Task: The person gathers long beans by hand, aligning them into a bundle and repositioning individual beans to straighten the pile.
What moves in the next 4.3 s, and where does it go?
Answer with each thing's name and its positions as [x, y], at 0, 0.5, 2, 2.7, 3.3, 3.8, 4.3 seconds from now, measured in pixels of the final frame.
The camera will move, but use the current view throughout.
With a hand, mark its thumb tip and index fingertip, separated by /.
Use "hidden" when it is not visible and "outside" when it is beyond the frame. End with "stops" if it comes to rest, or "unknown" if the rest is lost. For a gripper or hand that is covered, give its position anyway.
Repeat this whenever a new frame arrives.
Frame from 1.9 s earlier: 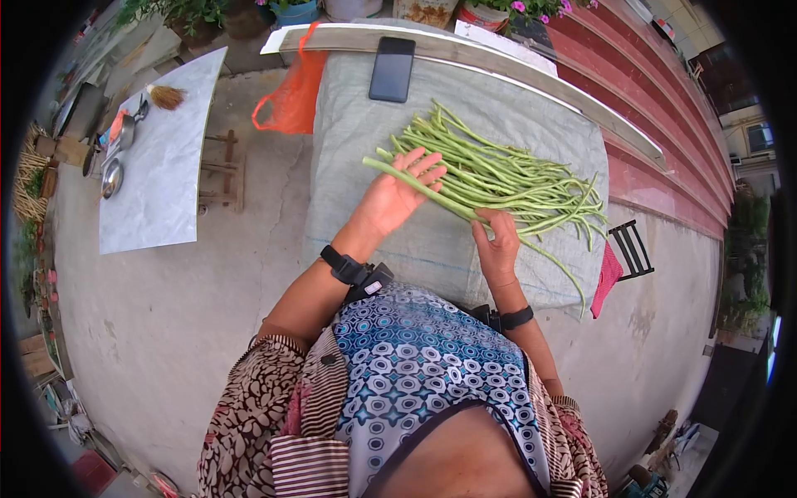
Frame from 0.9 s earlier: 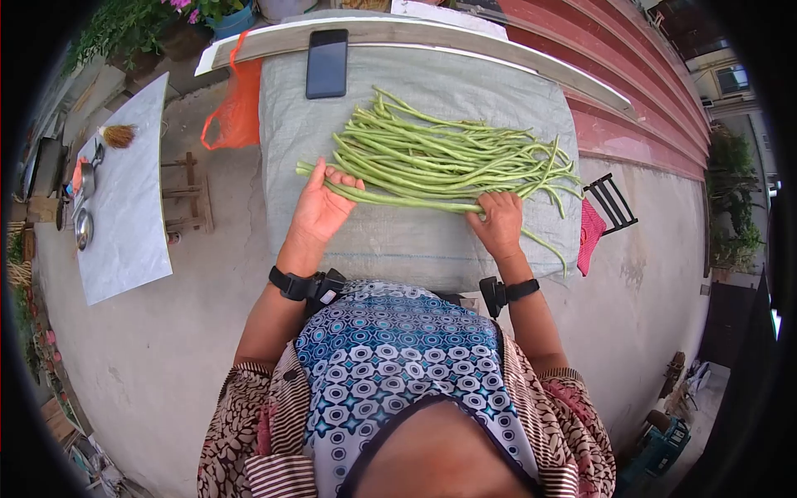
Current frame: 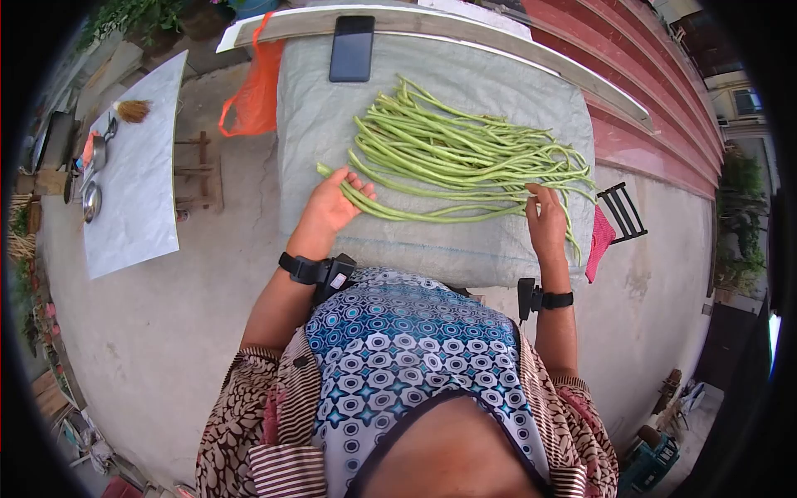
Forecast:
bundle of green long beans: [436, 217] [412, 221] [421, 221] [433, 215] [427, 227] [417, 226] [435, 217]
left hand: [343, 167]/[351, 176] [348, 179]/[361, 184] [360, 164]/[378, 173] [340, 162]/[347, 166] [355, 164]/[373, 161] [366, 162]/[384, 153] [354, 159]/[364, 156]
right hand: [532, 203]/[530, 189] [413, 200]/[413, 188] [407, 221]/[412, 207] [566, 223]/[568, 204] [434, 183]/[434, 173] [423, 209]/[423, 198] [462, 205]/[461, 198]

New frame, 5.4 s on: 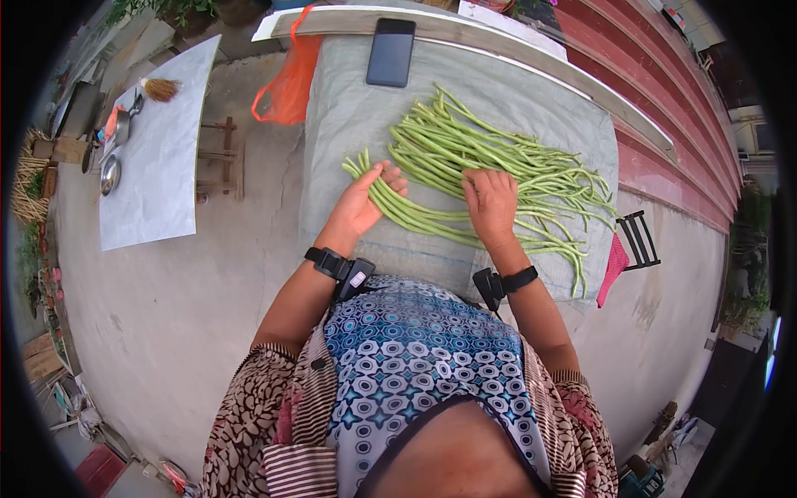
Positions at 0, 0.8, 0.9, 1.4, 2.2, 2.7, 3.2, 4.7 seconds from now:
right hand: [468, 183]/[468, 175] [470, 218]/[475, 217] [502, 217]/[508, 217] [487, 187]/[490, 171] [441, 215]/[445, 206] [432, 211]/[435, 203] [521, 224]/[529, 232] [449, 198]/[458, 185]

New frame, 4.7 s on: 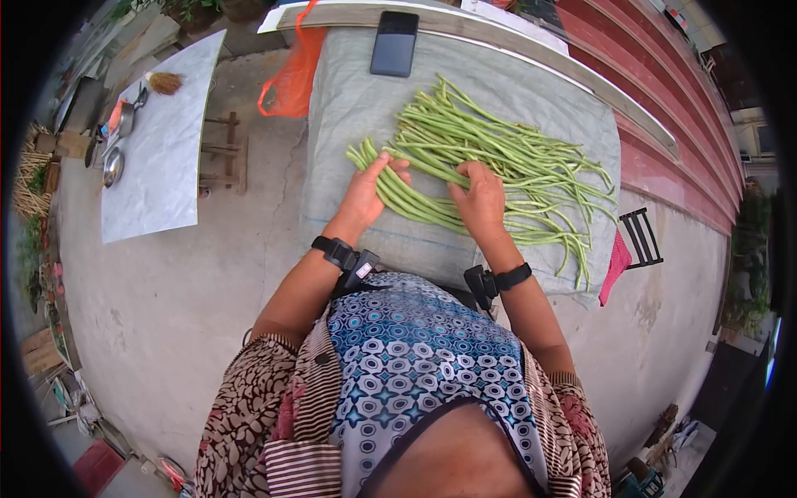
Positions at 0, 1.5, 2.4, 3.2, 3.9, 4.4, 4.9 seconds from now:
bundle of green long beans: [446, 215] [441, 213] [463, 217] [452, 216] [438, 215] stops
right hand: [452, 187]/[461, 173] [421, 194]/[426, 183] [643, 190]/[648, 184] [481, 183]/[483, 173] [436, 199]/[438, 191] [443, 188]/[448, 180] [438, 187]/[445, 182]

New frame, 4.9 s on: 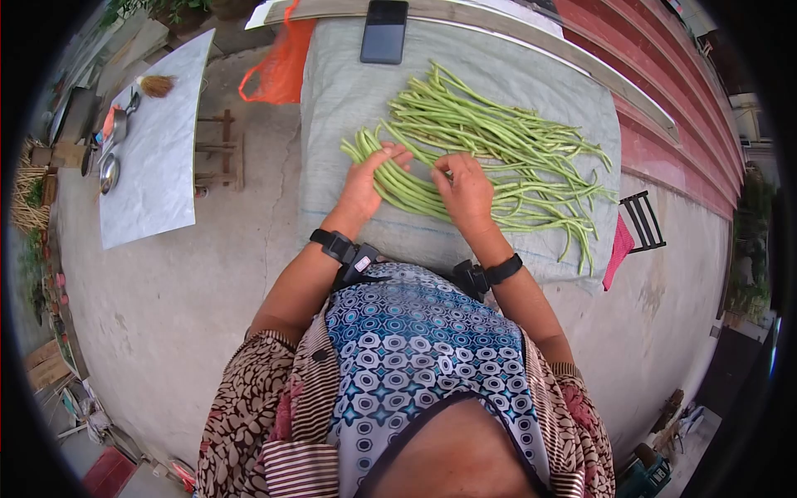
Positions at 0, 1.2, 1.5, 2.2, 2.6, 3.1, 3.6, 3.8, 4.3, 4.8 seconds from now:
bundle of green long beans: [438, 203] [440, 202] [441, 201] [438, 200] [435, 200] [434, 201] [438, 199] [437, 200] [455, 203] [462, 203]
right hand: [435, 175]/[442, 169] [441, 168]/[442, 155] [442, 167]/[447, 156] [431, 166]/[438, 157] [421, 165]/[431, 160] [407, 168]/[417, 167] [421, 170]/[417, 154] [416, 175]/[418, 165] [463, 181]/[471, 186] [522, 171]/[528, 169]

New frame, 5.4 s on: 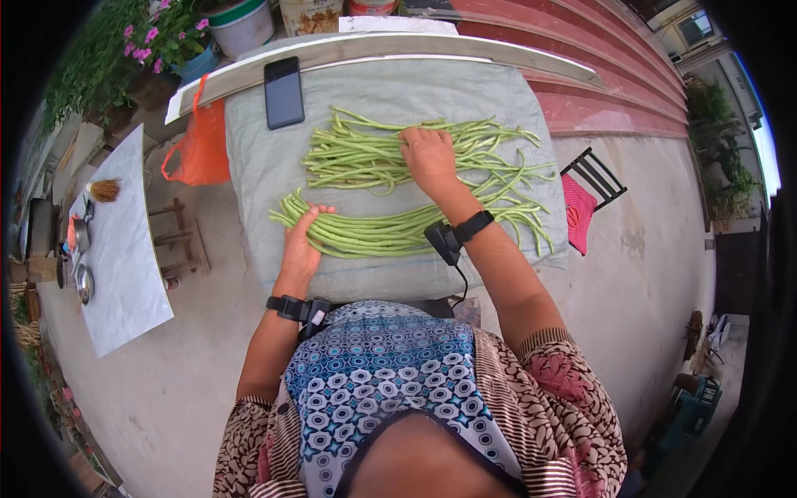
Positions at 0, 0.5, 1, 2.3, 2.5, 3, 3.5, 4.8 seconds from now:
right hand: [404, 148]/[404, 135] [393, 181]/[393, 169] [383, 220]/[380, 211] [412, 145]/[403, 137] [412, 143]/[407, 135] [398, 206]/[392, 197] [395, 224]/[387, 218] [393, 209]/[389, 192]

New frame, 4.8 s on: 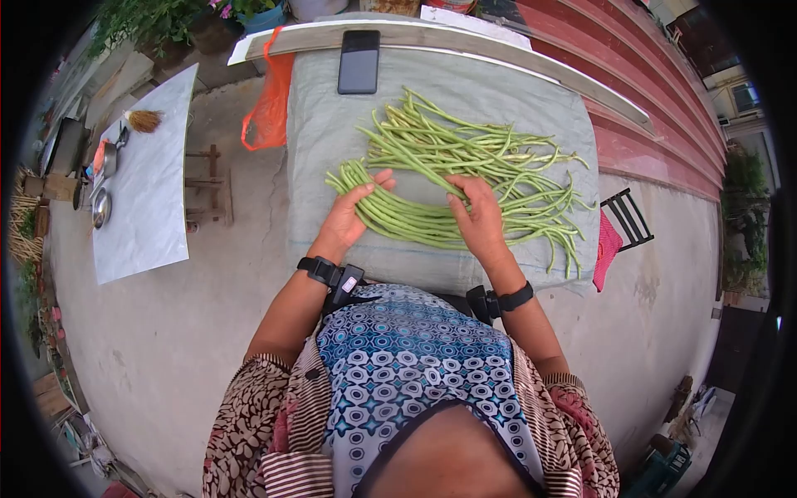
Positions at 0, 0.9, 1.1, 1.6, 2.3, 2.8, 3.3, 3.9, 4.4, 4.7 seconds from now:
bundle of green long beans: [433, 224] [430, 225] [437, 219] [474, 193] [483, 174] [467, 171] [461, 176] [464, 178] [461, 187] [461, 187]
left hand: [370, 186]/[378, 174] [377, 176]/[381, 174] [380, 164]/[384, 164] [495, 168]/[496, 146] [393, 133]/[398, 135] [394, 131]/[401, 133] [393, 134]/[395, 136] [404, 129]/[403, 127] [373, 135]/[357, 126] [430, 215]/[423, 221]
right hand: [453, 199]/[453, 182] [442, 229]/[435, 213] [454, 245]/[455, 228] [543, 229]/[497, 188] [617, 183]/[594, 167] [604, 166]/[606, 170] [526, 212]/[545, 200] stops

